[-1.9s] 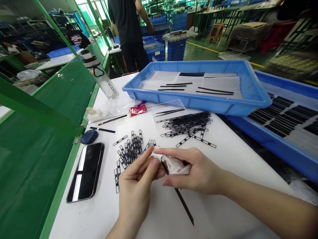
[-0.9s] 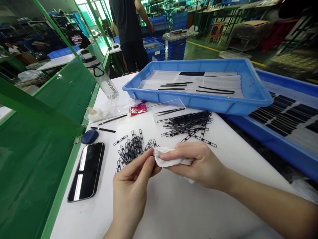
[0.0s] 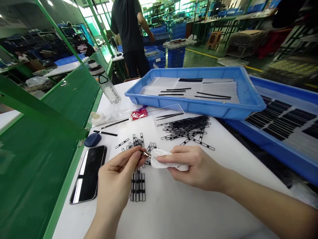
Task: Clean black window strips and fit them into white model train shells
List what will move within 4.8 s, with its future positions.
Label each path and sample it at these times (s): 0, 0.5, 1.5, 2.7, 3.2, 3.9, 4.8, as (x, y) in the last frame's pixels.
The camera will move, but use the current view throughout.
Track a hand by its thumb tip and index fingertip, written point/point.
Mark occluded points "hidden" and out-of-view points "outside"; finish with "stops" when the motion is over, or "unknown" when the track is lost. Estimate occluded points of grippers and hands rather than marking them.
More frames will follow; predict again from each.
white cleaning cloth: (165, 159) (165, 158) (171, 154) (180, 145) (180, 151) (183, 150) (186, 154)
black window strip: (148, 155) (148, 155) (147, 152) (145, 170) (178, 210) (163, 175) (153, 172)
left hand: (141, 150)/(139, 147) (129, 144)/(125, 142) (131, 146)/(125, 139) (103, 157)/(88, 143) (151, 186)/(135, 155) (131, 156)/(114, 141) (131, 152)/(118, 144)
right hand: (171, 167)/(157, 160) (170, 166)/(160, 162) (172, 161)/(166, 160) (176, 148)/(174, 147) (171, 151)/(172, 149) (174, 150)/(175, 147) (186, 137)/(186, 153)

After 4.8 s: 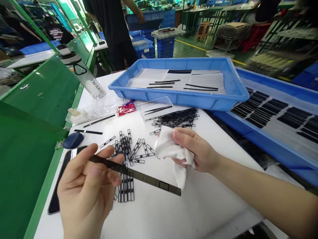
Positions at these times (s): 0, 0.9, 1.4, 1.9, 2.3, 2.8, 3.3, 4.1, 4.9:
white cleaning cloth: (173, 151) (169, 156) (171, 157) (170, 159) (170, 159) (171, 159) (163, 160) (161, 157) (168, 146)
black window strip: (136, 175) (148, 204) (129, 205) (122, 208) (119, 211) (116, 214) (146, 202) (146, 204) (145, 200)
left hand: (107, 155)/(93, 147) (128, 177)/(117, 158) (114, 175)/(109, 152) (104, 172)/(112, 149) (103, 172)/(114, 159) (103, 171)/(115, 159) (142, 167)/(142, 156) (153, 169)/(152, 163) (151, 167)/(149, 162)
right hand: (171, 133)/(174, 149) (166, 138)/(168, 152) (166, 139)/(167, 153) (165, 141)/(166, 154) (164, 142)/(166, 155) (165, 142)/(165, 155) (165, 159)/(155, 158) (164, 169)/(153, 169) (169, 139)/(161, 139)

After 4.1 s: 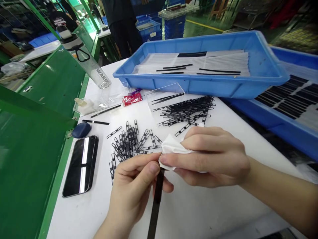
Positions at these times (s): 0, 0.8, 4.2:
white cleaning cloth: (173, 150) (181, 137) (182, 112)
black window strip: (157, 202) (155, 198) (205, 68)
left hand: (164, 163)/(162, 156) (161, 161)/(158, 155) (201, 52)/(192, 56)
right hand: (176, 163)/(164, 163) (181, 130)/(172, 129) (178, 125)/(167, 108)

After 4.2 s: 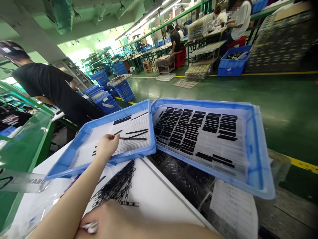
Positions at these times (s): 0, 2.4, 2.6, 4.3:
white cleaning cloth: (90, 227) outside outside outside
left hand: (119, 134)/(116, 136) outside outside outside
right hand: outside/(72, 235) (77, 231)/(81, 232) outside outside

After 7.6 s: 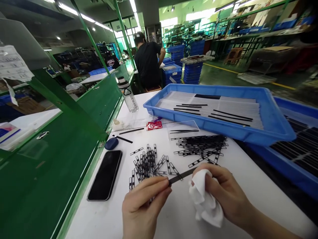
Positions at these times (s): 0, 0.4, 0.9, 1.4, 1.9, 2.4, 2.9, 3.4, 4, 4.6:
white cleaning cloth: (205, 198) (208, 174) (182, 197) (178, 198) (178, 189) (179, 187) (178, 186) (178, 186) (186, 182) (209, 172)
black window strip: (183, 175) (184, 178) hidden hidden hidden hidden (158, 181) (154, 180) (154, 172) (153, 166)
left hand: (168, 185)/(169, 184) (171, 188)/(173, 187) (179, 201)/(177, 196) (179, 199)/(161, 188) (181, 203)/(163, 183) (166, 190)/(156, 177) (151, 176)/(143, 170) (127, 165)/(122, 161) (125, 162)/(117, 159) (122, 164)/(110, 161)
right hand: (198, 172)/(194, 190) (211, 171)/(209, 166) (185, 203)/(172, 195) (183, 206)/(165, 197) (186, 197)/(169, 191) (184, 197)/(172, 192) (185, 194)/(169, 187) (186, 192)/(171, 186) (191, 186)/(179, 179) (206, 145)/(209, 158)

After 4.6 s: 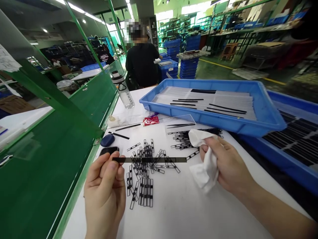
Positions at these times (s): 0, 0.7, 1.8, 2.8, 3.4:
white cleaning cloth: (205, 163) (202, 169) (200, 174) (202, 166) (205, 169)
black window strip: (150, 160) (158, 167) (161, 168) (159, 156) (161, 157)
left hand: (117, 158)/(105, 156) (128, 163)/(113, 157) (135, 166)/(131, 165) (127, 162)/(118, 157) (129, 159)/(121, 156)
right hand: (202, 137)/(204, 149) (197, 143)/(201, 162) (185, 165)/(188, 163) (199, 153)/(197, 152) (199, 158)/(197, 159)

